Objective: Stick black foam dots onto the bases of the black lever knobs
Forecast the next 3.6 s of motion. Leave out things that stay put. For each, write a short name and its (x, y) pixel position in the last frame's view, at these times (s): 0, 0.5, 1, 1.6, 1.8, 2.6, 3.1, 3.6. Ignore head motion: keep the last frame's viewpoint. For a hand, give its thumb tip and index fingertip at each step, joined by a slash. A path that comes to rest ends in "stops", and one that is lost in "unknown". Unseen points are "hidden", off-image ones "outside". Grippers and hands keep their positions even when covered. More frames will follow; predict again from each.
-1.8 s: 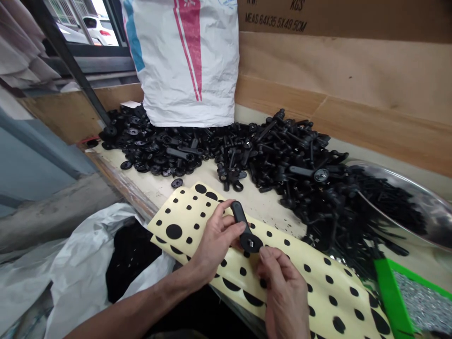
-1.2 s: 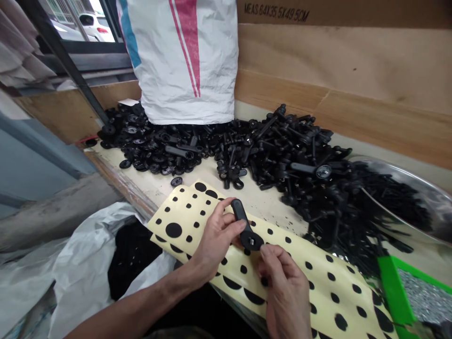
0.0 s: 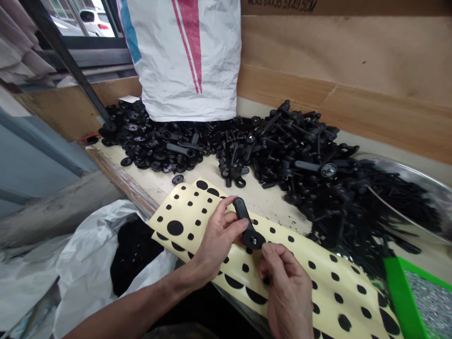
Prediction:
black lever knob: (246, 223) (244, 222) (239, 225) (227, 229) (185, 233) hidden hidden hidden
black foam dot: (254, 240) (254, 243) (255, 242) (241, 250) (192, 255) hidden hidden hidden
black foam dot: (175, 227) (175, 227) (175, 227) (175, 227) (175, 227) (175, 227) (174, 229) (168, 240)
left hand: (251, 218)/(239, 198) (252, 228)/(237, 197) (249, 236)/(229, 199) (239, 245)/(219, 202) (184, 245)/(175, 199) (170, 246)/(175, 229) (168, 247)/(175, 230) (166, 253)/(169, 225)
right hand: (264, 244)/(265, 260) (263, 242)/(262, 257) (259, 246)/(262, 246) (249, 243)/(239, 245) (217, 252)/(213, 239) (183, 231)/(184, 225) (179, 233)/(181, 228) (174, 236)/(174, 244)

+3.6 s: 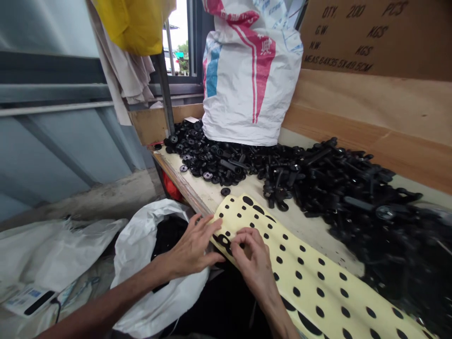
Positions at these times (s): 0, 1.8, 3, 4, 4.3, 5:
black lever knob: hidden (297, 216) (331, 254) (319, 254) stops
black foam dot: (226, 242) (351, 266) (367, 252) (321, 274) stops
left hand: (221, 254)/(225, 228) (296, 217)/(291, 218) (330, 259)/(325, 245) (327, 254)/(329, 262) stops
right hand: (234, 239)/(233, 246) (363, 275)/(358, 274) (343, 286)/(375, 268) (338, 280)/(334, 297) (338, 280)/(334, 296) (336, 278)/(329, 290)

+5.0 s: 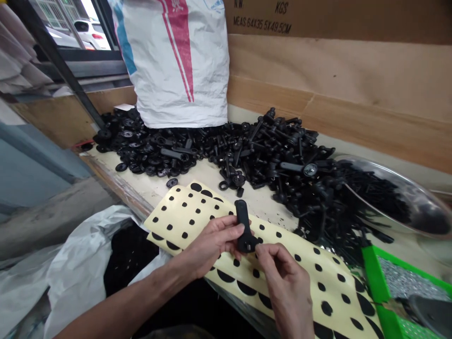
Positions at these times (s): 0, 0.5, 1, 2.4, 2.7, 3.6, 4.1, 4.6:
yellow backing sheet with small black dots: (256, 258) (256, 258) (256, 258) hidden outside (83, 257) (170, 266) outside
left hand: (248, 227)/(253, 232) (250, 244)/(249, 233) (242, 244)/(244, 237) unknown
right hand: (259, 245)/(256, 257) (254, 247)/(256, 253) (260, 241)/(252, 243) (227, 248)/(288, 208) (262, 287)/(262, 278) unknown

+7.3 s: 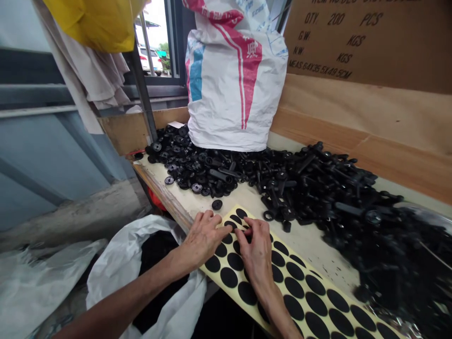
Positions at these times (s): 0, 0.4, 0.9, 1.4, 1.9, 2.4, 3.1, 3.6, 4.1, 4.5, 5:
black lever knob: hidden hidden hidden (292, 212) (319, 231) (340, 280) (330, 280) (331, 281) (330, 281) (332, 281) (318, 279)
black foam dot: (230, 226) (230, 228) (253, 235) (326, 309) (358, 294) (358, 303) (359, 315) (330, 301) (330, 301) (327, 300) (333, 307)
left hand: (224, 233)/(231, 231) (226, 232)/(227, 230) (249, 226)/(249, 231) (290, 221)/(289, 208) (331, 246)/(320, 231) (348, 283)/(352, 294) (339, 280)/(343, 287) (342, 279)/(341, 283) (341, 279)/(340, 283) (346, 286)/(341, 280) (335, 298)/(328, 282)
right hand: (240, 227)/(238, 223) (235, 232)/(234, 237) (266, 237)/(264, 224) (347, 323)/(352, 324) (373, 303)/(419, 290) (359, 313)/(391, 293) (376, 327)/(364, 334) (359, 319)/(347, 320) (356, 318)/(346, 321) (352, 313)/(343, 321) (360, 324)/(342, 309)

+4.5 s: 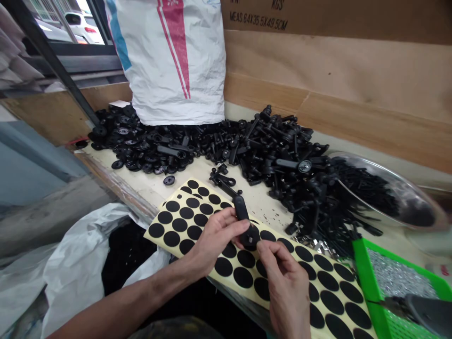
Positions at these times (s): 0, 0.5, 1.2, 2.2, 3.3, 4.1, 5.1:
black lever knob: (244, 221) (238, 224) (225, 221) hidden hidden hidden hidden
black foam dot: (250, 238) (251, 242) (235, 237) hidden hidden hidden hidden
black foam dot: hidden hidden hidden (191, 213) (228, 218) hidden hidden
black lever knob: (226, 187) (226, 187) (226, 187) (226, 187) (226, 187) (235, 200) (204, 166)
left hand: (251, 222)/(253, 220) (247, 234)/(246, 224) (231, 224)/(232, 225) (186, 216)/(190, 210) (218, 199)/(222, 198) (241, 212)/(240, 208) (242, 193)/(248, 197)
right hand: (260, 242)/(257, 250) (259, 247)/(256, 242) (247, 241)/(242, 235) (195, 206)/(194, 206) (238, 225)/(238, 230) (255, 240)/(293, 223) (277, 237)/(303, 219)

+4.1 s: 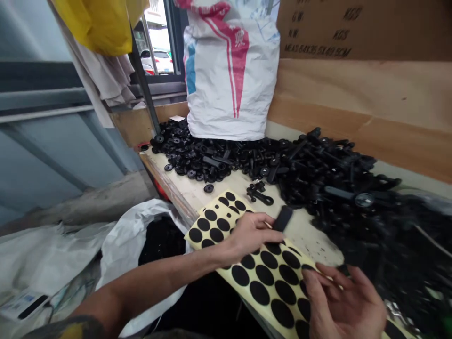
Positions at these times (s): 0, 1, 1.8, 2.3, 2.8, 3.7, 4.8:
black foam dot: hidden hidden hidden hidden (335, 311) (308, 301) (306, 297)
black lever knob: (282, 221) (250, 181) (239, 182) stops
black lever knob: hidden (298, 230) (334, 274) (311, 272) (284, 264) (302, 277) (298, 273)
left hand: (286, 234)/(282, 230) (287, 215)/(293, 221) (266, 199)/(272, 194) (323, 288)/(323, 282) (292, 265)/(296, 272) (309, 274)/(309, 281) (304, 272)/(308, 277)
right hand: (304, 269)/(352, 262) (331, 273)/(365, 261) (342, 292)/(414, 305) unknown

